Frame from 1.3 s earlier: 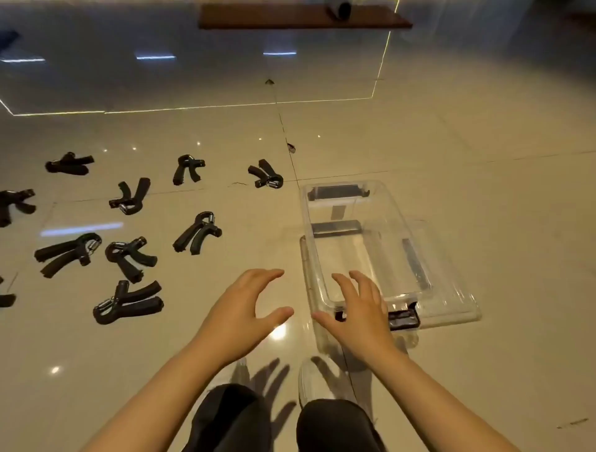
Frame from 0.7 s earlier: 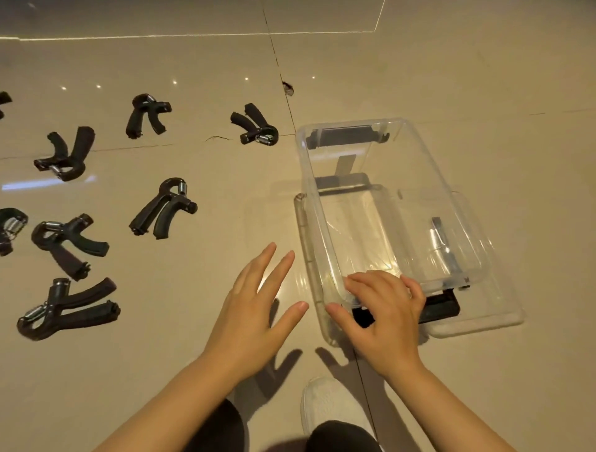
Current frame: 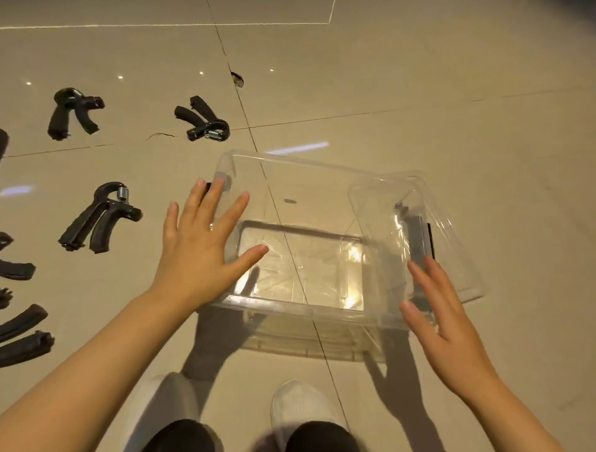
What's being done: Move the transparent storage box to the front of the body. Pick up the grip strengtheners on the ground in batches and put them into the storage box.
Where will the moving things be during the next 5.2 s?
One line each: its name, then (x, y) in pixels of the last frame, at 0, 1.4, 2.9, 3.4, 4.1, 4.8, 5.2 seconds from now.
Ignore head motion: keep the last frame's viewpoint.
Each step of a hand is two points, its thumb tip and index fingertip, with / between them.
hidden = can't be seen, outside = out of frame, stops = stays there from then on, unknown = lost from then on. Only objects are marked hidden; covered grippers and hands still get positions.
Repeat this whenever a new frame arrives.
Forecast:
transparent storage box: (317, 244) (339, 239) stops
black grip strengthener: (101, 216) (101, 216) (101, 216) (95, 211) (127, 259) (56, 281) hidden
black grip strengthener: (21, 337) (21, 337) (21, 337) (21, 337) (7, 372) outside hidden
left hand: (264, 245)/(244, 189) (351, 293)/(317, 219) (50, 331)/(35, 300) (58, 330)/(40, 300) (67, 343)/(33, 318) outside unknown
right hand: (404, 306)/(403, 255) (374, 253)/(382, 229) (109, 268)/(68, 243) (94, 244)/(44, 234) (124, 301)/(92, 279) (65, 292)/(16, 253) unknown

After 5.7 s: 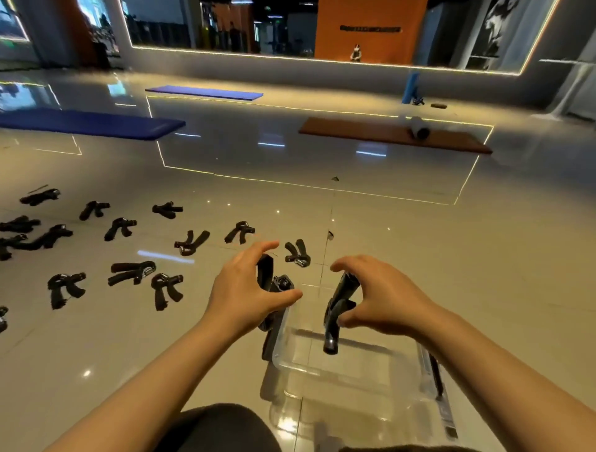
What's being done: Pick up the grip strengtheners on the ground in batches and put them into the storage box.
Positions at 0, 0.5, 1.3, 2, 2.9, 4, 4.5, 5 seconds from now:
black grip strengthener: (339, 308) (413, 328) (374, 351) (372, 356) (357, 333) stops
black grip strengthener: (271, 287) (331, 315) (315, 337) (314, 334) (319, 318) (360, 354) (350, 346) (348, 344)
left hand: (303, 290)/(282, 238) (345, 334)/(343, 297) (326, 353)/(324, 325) (327, 350)/(324, 325) (329, 337)/(323, 304) (330, 340)/(319, 325) (328, 341)/(316, 331) (325, 338)/(316, 320)
right hand: (332, 317)/(323, 259) (400, 335)/(403, 301) (367, 366)/(382, 341) (369, 382)/(370, 354) (338, 336)/(340, 309) (361, 362)/(354, 322) (353, 353)/(356, 325) (349, 352)/(365, 338)

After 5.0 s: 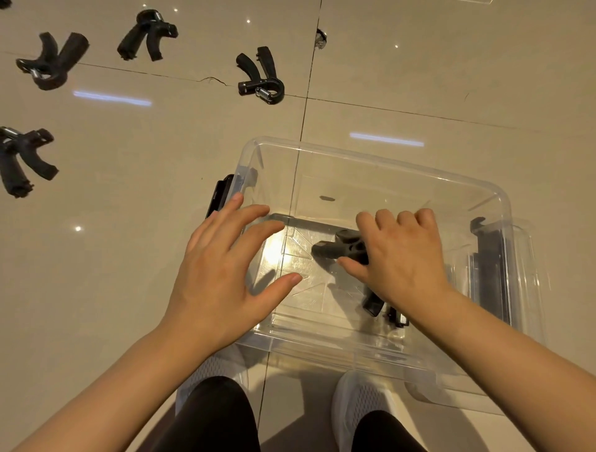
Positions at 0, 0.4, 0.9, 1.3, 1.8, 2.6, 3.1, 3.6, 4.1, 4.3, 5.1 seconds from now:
black grip strengthener: (345, 248) (335, 273) (335, 273) (332, 273) (333, 279) (332, 278) (330, 269) (337, 266) stops
left hand: (299, 273)/(282, 228) (292, 270)/(282, 229) (303, 276)/(283, 237) (304, 275)/(284, 230) (303, 273)/(282, 219) (297, 271)/(279, 225) (299, 270)/(275, 237) (298, 271)/(276, 238) (298, 269)/(276, 238) (290, 257)/(275, 226) unknown
right hand: (346, 264)/(377, 241) (353, 263)/(359, 242) (308, 269)/(325, 224) (311, 270)/(334, 226) (323, 268)/(314, 236) (345, 275)/(308, 249) (354, 250)/(317, 232) (361, 245)/(317, 238) (370, 258)/(336, 251) (395, 256)/(361, 258) unknown

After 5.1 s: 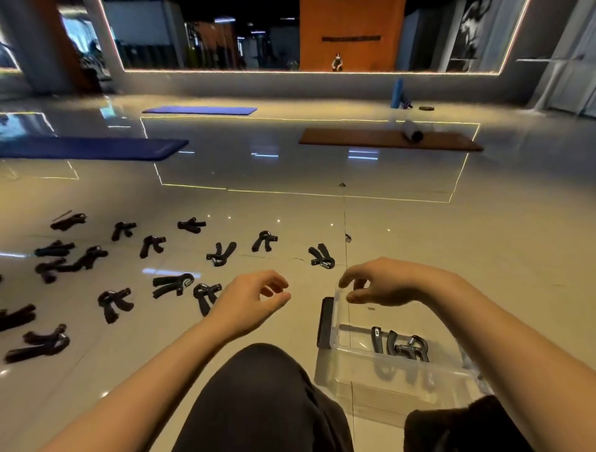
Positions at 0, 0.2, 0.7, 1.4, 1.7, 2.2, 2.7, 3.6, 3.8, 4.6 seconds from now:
black grip strengthener: (207, 296) (207, 296) (207, 296) (207, 296) (207, 296) (207, 296) (207, 299) (225, 305) (237, 295) (323, 291)
black grip strengthener: (115, 304) (115, 304) (115, 304) (115, 304) (115, 304) (112, 302) (133, 324) (170, 311) (176, 292) (235, 308)
left hand: (291, 293)/(289, 282) (218, 306)/(215, 296) (71, 308)/(76, 301) (159, 266)/(158, 261) (128, 316)/(124, 308) (131, 319)/(119, 306) (147, 337)/(148, 313) (178, 316)/(170, 285) (188, 301)/(174, 263) (254, 327)/(234, 264)
right hand: (346, 297)/(335, 283) (332, 318)/(323, 298) (212, 284)/(208, 270) (197, 298)/(191, 288) (201, 317)/(197, 302) (214, 332)/(209, 318) (210, 319)/(211, 302) (216, 313)/(222, 285) (226, 305)/(228, 272) (309, 319)/(304, 261)

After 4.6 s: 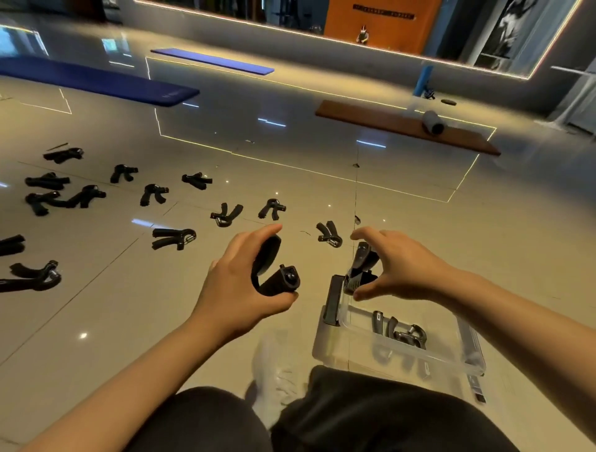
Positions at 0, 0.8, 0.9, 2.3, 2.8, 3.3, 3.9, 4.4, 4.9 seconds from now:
black grip strengthener: (361, 267) (408, 320) (413, 325) (358, 320) (362, 320) (364, 324) stops
black grip strengthener: (274, 270) (350, 294) (352, 296) (343, 294) (341, 295) (341, 294) (399, 278) (418, 317) (417, 334)
left hand: (299, 294)/(286, 222) (355, 313)/(359, 272) (358, 312)/(362, 273) (370, 317)/(366, 289) (369, 316)/(365, 290) (369, 315)/(366, 281) (391, 310)/(388, 285) (378, 326)/(371, 317) (377, 326)/(369, 320)
right hand: (349, 295)/(347, 233) (403, 335)/(415, 295) (410, 341)/(418, 300) (367, 347)/(351, 339) (370, 353)/(354, 336) (364, 314)/(362, 312) (427, 286)/(425, 284) (433, 328)/(431, 321) (421, 351)/(403, 334)

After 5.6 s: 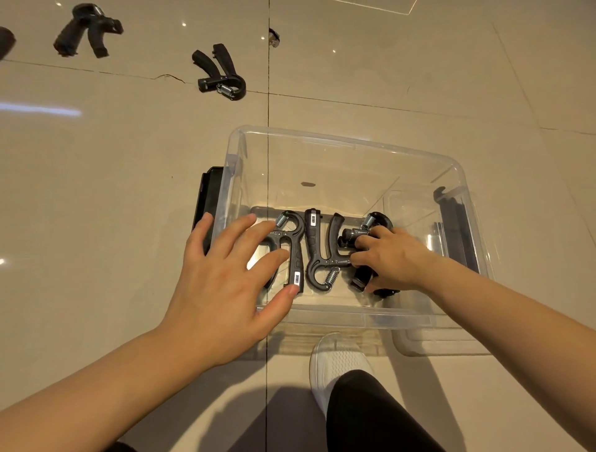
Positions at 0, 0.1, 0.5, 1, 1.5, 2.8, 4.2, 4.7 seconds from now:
left hand: (288, 284)/(278, 261) (286, 279)/(280, 261) (226, 271)/(233, 229) (84, 261)/(74, 227) outside unknown
right hand: (360, 285)/(346, 257) (365, 275)/(350, 254) (344, 231)/(339, 228) (185, 133)/(180, 132) outside unknown

